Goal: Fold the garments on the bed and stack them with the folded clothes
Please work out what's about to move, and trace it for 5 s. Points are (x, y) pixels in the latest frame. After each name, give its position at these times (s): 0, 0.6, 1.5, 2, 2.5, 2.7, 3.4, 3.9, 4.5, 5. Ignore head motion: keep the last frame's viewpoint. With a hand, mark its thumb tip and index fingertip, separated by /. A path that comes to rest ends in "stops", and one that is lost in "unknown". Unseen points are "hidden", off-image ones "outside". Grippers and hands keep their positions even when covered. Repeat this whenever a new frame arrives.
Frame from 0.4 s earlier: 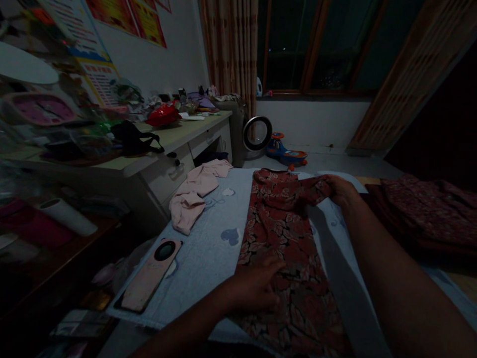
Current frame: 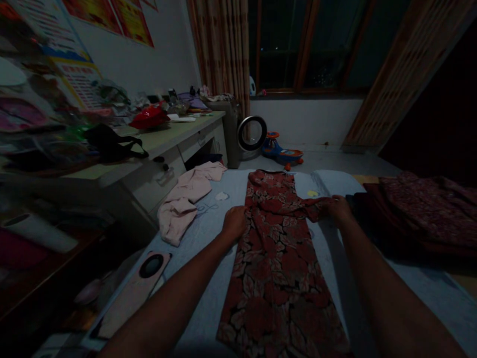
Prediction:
red floral shirt: (276, 249) (276, 241) (273, 234) (274, 234) (274, 233) (274, 232) (273, 233) (269, 236) (269, 232) (268, 230)
left hand: (243, 217)/(250, 211) (265, 218)/(269, 210) (259, 176)/(260, 176) (267, 189)/(265, 183) (258, 186)/(262, 185) (267, 195)/(267, 187) (260, 186)/(261, 192) (265, 187)/(263, 186) (261, 182)/(263, 178) (261, 178)/(261, 170)

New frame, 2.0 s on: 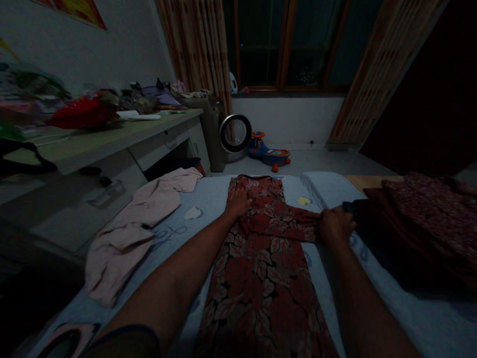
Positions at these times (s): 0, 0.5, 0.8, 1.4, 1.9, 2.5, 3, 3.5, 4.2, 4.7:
red floral shirt: (261, 259) (261, 260) (261, 259) (257, 272) (254, 267) (255, 258) (253, 257) (254, 254) (254, 256) (258, 266)
left hand: (251, 200)/(248, 191) (239, 197)/(245, 195) (251, 207)/(251, 197) (241, 198)/(243, 205) (247, 199)/(245, 197) (243, 191)/(245, 186) (242, 187)/(242, 177) (253, 201)/(254, 192) (260, 232)/(262, 218) (270, 248)/(272, 228)
right hand: (324, 217)/(323, 217) (327, 201)/(328, 195) (335, 190)/(335, 178) (245, 311)/(224, 287) (270, 226)/(269, 230) (271, 225)/(269, 224) (272, 225)/(271, 218) (258, 235)/(255, 223) (266, 232)/(263, 221) (274, 217)/(269, 208)

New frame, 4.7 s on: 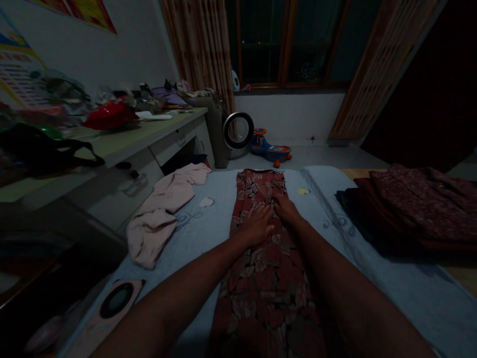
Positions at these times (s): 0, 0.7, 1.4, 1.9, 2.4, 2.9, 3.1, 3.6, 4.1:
red floral shirt: (263, 244) (269, 254) (267, 268) stops
left hand: (273, 228)/(275, 213) (274, 298)/(280, 276) outside outside outside outside outside outside outside
right hand: (277, 205)/(272, 197) (288, 273)/(279, 263) outside outside outside outside outside outside outside

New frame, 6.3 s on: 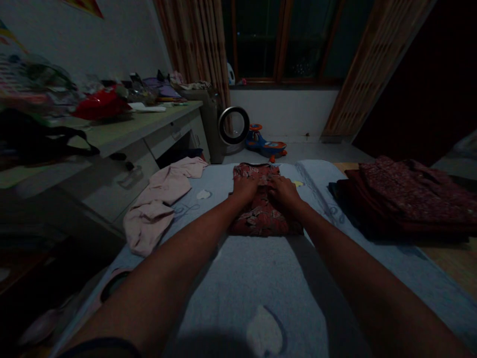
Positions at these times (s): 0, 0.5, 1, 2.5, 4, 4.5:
red floral shirt: (262, 202) (259, 202) (259, 204) (260, 209) (267, 255) (267, 226)
left hand: (262, 187)/(264, 178) (263, 229)/(263, 213) (239, 233)/(235, 216) (256, 248)/(257, 228) (234, 322)/(266, 304) (245, 201)/(250, 199)
right hand: (271, 191)/(270, 183) (268, 217)/(264, 206) (288, 223)/(290, 218) (282, 225)/(281, 211) (342, 331)/(304, 300) (295, 201)/(291, 197)

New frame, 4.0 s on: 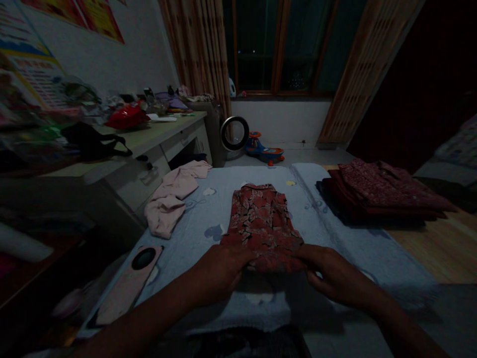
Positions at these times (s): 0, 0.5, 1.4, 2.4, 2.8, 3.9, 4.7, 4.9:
red floral shirt: (261, 227) (262, 211) (258, 209) (258, 210) (259, 212) (267, 192) (262, 230) (262, 229)
left hand: (237, 269)/(260, 258) (245, 192)/(249, 191) (261, 209)/(260, 196) (256, 194)/(256, 188) (247, 194)/(243, 184) (244, 205)/(249, 196) (259, 251)/(266, 246) (256, 234)/(258, 222)
right hand: (312, 273)/(287, 256) (284, 191)/(281, 189) (261, 201)/(259, 193) (263, 194)/(262, 188) (271, 194)/(275, 184) (292, 202)/(285, 192) (277, 238)/(275, 236) (274, 235)/(273, 226)

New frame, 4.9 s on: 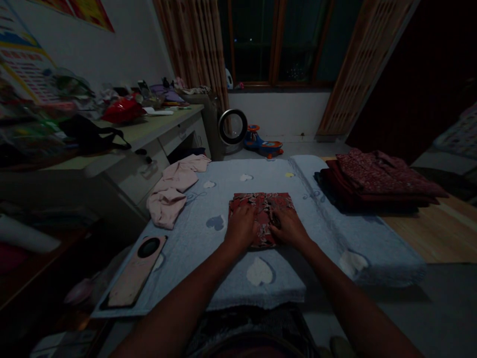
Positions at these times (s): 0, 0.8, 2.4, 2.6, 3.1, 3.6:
red floral shirt: (262, 219) (261, 220) (263, 219) (264, 219) (263, 227) (262, 229)
left hand: (255, 223)/(257, 212) (261, 207)/(261, 198) (247, 216)/(245, 210) (250, 219)/(243, 205) (243, 207)/(250, 193) (222, 222)/(222, 220)
right hand: (273, 224)/(272, 215) (273, 202)/(268, 202) (282, 209)/(284, 209) (281, 210)/(281, 210) (285, 238)/(284, 232) (282, 206)/(283, 205)

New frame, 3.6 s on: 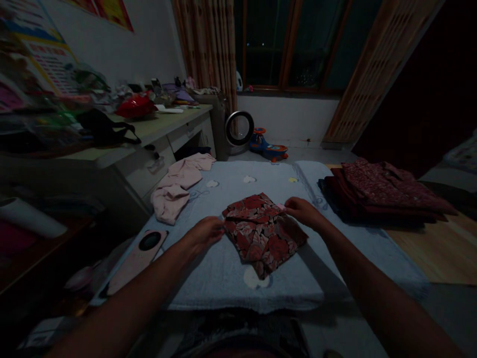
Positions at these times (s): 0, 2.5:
red floral shirt: (262, 232) (260, 222)
right hand: (284, 211)/(285, 210) (275, 207)/(271, 196)

